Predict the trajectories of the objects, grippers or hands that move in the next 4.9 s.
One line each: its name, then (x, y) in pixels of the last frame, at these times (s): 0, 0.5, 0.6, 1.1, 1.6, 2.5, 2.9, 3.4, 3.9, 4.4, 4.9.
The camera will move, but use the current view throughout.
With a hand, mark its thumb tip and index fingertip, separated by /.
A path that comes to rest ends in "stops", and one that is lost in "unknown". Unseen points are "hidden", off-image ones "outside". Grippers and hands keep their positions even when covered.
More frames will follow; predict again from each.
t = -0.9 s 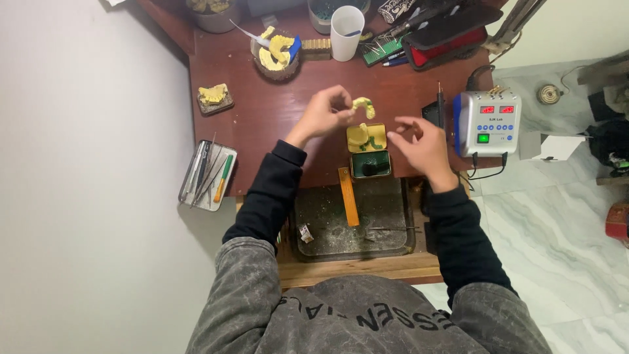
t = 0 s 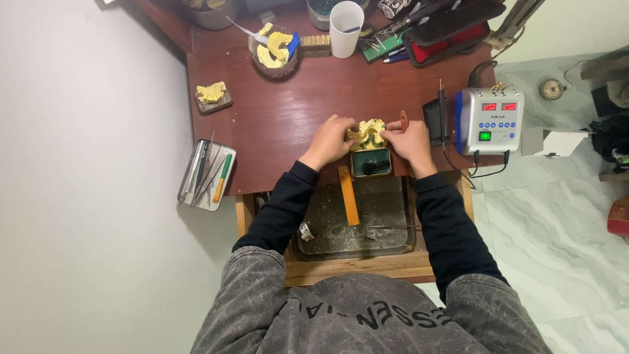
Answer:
yellow dental arch cast with green wax spots: (371, 127) (368, 127) (367, 126) (366, 126) (360, 110) (287, 26) (294, 42) (303, 53) (305, 57) (305, 55) (274, 53)
yellow horseshoe dental cast: (278, 42) (278, 42) (278, 42) (284, 47) (268, 63) (266, 45) (271, 41) (271, 42) (271, 42) hidden hidden
flat yellow dental cast: (266, 58) (266, 58) (266, 58) (266, 58) (266, 58) (266, 58) (266, 58) (276, 55) (273, 58) (270, 46) (230, 41)
wooden-handled carving tool: (404, 120) (403, 122) (401, 122) (401, 122) (399, 103) (323, 29) (331, 40) (340, 52) (341, 54) (343, 52) (298, 44)
left hand: (355, 142)/(356, 133) (275, 45)/(260, 41) (274, 48)/(261, 38) (272, 51)/(263, 41) (261, 69)/(259, 74) (259, 56)/(250, 55) (261, 49)/(257, 47) (283, 66)/(274, 65) (277, 76)/(273, 68) (274, 65)/(273, 66) (238, 60)/(246, 59)
right hand: (382, 134)/(384, 127) (376, 132)/(379, 129) (373, 131)/(378, 126) (373, 130)/(377, 126) (372, 118)/(375, 107) (298, 34)/(301, 34) (305, 46)/(307, 45) (314, 58)/(317, 52) (315, 62)/(318, 56) (317, 61)/(319, 54) (284, 56)/(285, 54)

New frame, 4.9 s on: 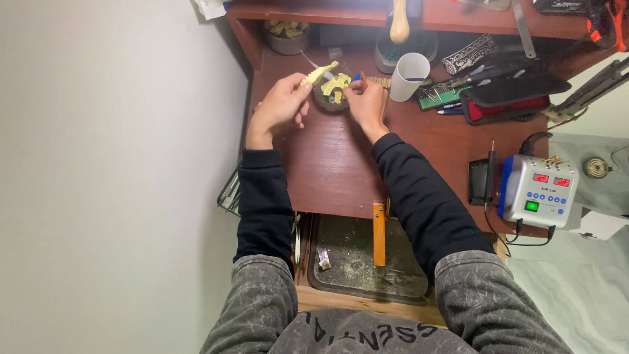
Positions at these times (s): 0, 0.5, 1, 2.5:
flat yellow dental cast: (318, 73) (366, 140) (428, 176) (396, 168)
thick yellow dental cast: (397, 176) (397, 176) hidden (423, 167)
wooden-handled carving tool: (363, 81) (400, 110) (458, 167) (449, 161)
left hand: (310, 86)/(316, 86) (360, 150)/(361, 142) (415, 180)/(413, 172) (385, 175)/(389, 171)
right hand: (347, 89)/(348, 87) (378, 119)/(379, 112) (434, 182)/(435, 167) (432, 178)/(434, 168)

